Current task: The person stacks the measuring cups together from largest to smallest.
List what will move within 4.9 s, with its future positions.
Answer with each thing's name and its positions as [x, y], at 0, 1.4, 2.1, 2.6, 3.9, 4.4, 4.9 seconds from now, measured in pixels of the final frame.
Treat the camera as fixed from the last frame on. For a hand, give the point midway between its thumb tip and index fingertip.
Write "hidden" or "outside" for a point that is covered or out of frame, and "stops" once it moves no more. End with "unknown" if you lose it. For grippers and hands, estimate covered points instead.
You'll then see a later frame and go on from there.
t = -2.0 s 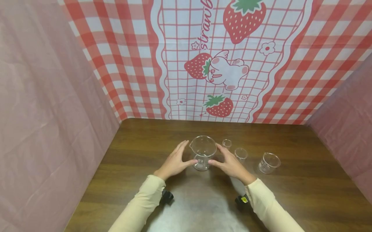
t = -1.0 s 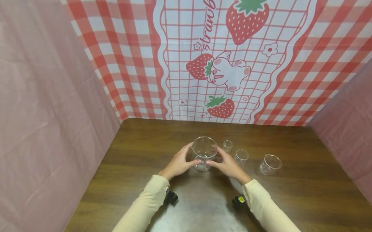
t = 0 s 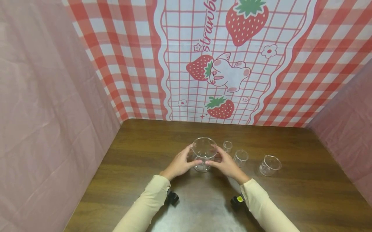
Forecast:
large clear glass beaker: [204, 154] [206, 152] [210, 163] [212, 172] [215, 178] stops
left hand: [202, 151] [204, 149] [210, 161] [212, 171] [214, 176] stops
right hand: [211, 153] [212, 151] [217, 162] [219, 171] [221, 177] [221, 176] [224, 175]

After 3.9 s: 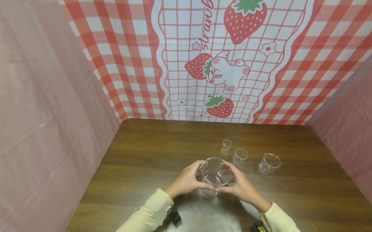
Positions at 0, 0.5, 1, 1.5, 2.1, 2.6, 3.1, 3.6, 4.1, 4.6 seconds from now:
right hand: [221, 176] [221, 175] [223, 174] [228, 170] [234, 164] [239, 157] [245, 152] [251, 147] [261, 146] [267, 150]

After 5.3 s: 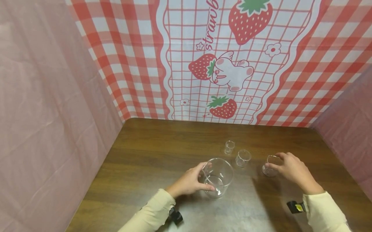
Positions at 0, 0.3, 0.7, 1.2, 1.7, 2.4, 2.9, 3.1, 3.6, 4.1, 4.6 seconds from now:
medium clear glass beaker: [272, 166] [272, 165] [272, 166] [272, 166] [271, 164] [270, 162] [270, 161] [269, 161] [267, 160] [265, 158] [263, 156]
right hand: [273, 159] [273, 160] [273, 161] [273, 162] [274, 161] [273, 158] [273, 157] [272, 157] [270, 156] [268, 155] [267, 154]

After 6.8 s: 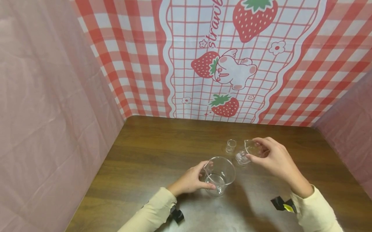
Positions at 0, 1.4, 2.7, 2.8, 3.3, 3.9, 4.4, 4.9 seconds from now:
medium clear glass beaker: [249, 151] [238, 154] [229, 158] [229, 159] [226, 162] [223, 166] [220, 167] [219, 169]
right hand: [251, 149] [240, 153] [231, 157] [231, 158] [227, 160] [224, 163] [221, 165] [221, 167]

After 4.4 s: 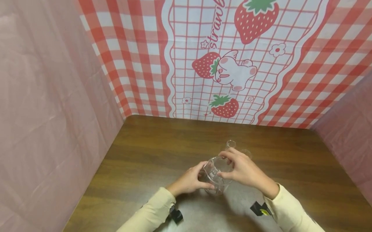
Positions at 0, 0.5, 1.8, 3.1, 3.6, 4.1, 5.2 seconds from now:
medium clear glass beaker: [220, 167] [219, 169] [217, 174] [216, 176] stops
right hand: [221, 166] [220, 167] [218, 172] [217, 176] [217, 175] [216, 177] [213, 171]

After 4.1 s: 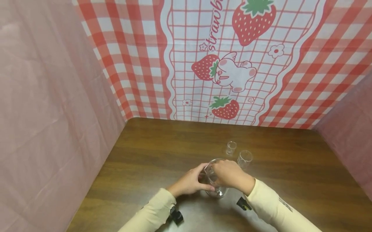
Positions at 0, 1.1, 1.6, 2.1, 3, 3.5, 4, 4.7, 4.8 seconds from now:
right hand: [216, 178] [213, 172] [213, 170] [216, 166] [226, 154] [236, 152] [241, 152] [247, 154] [247, 153]

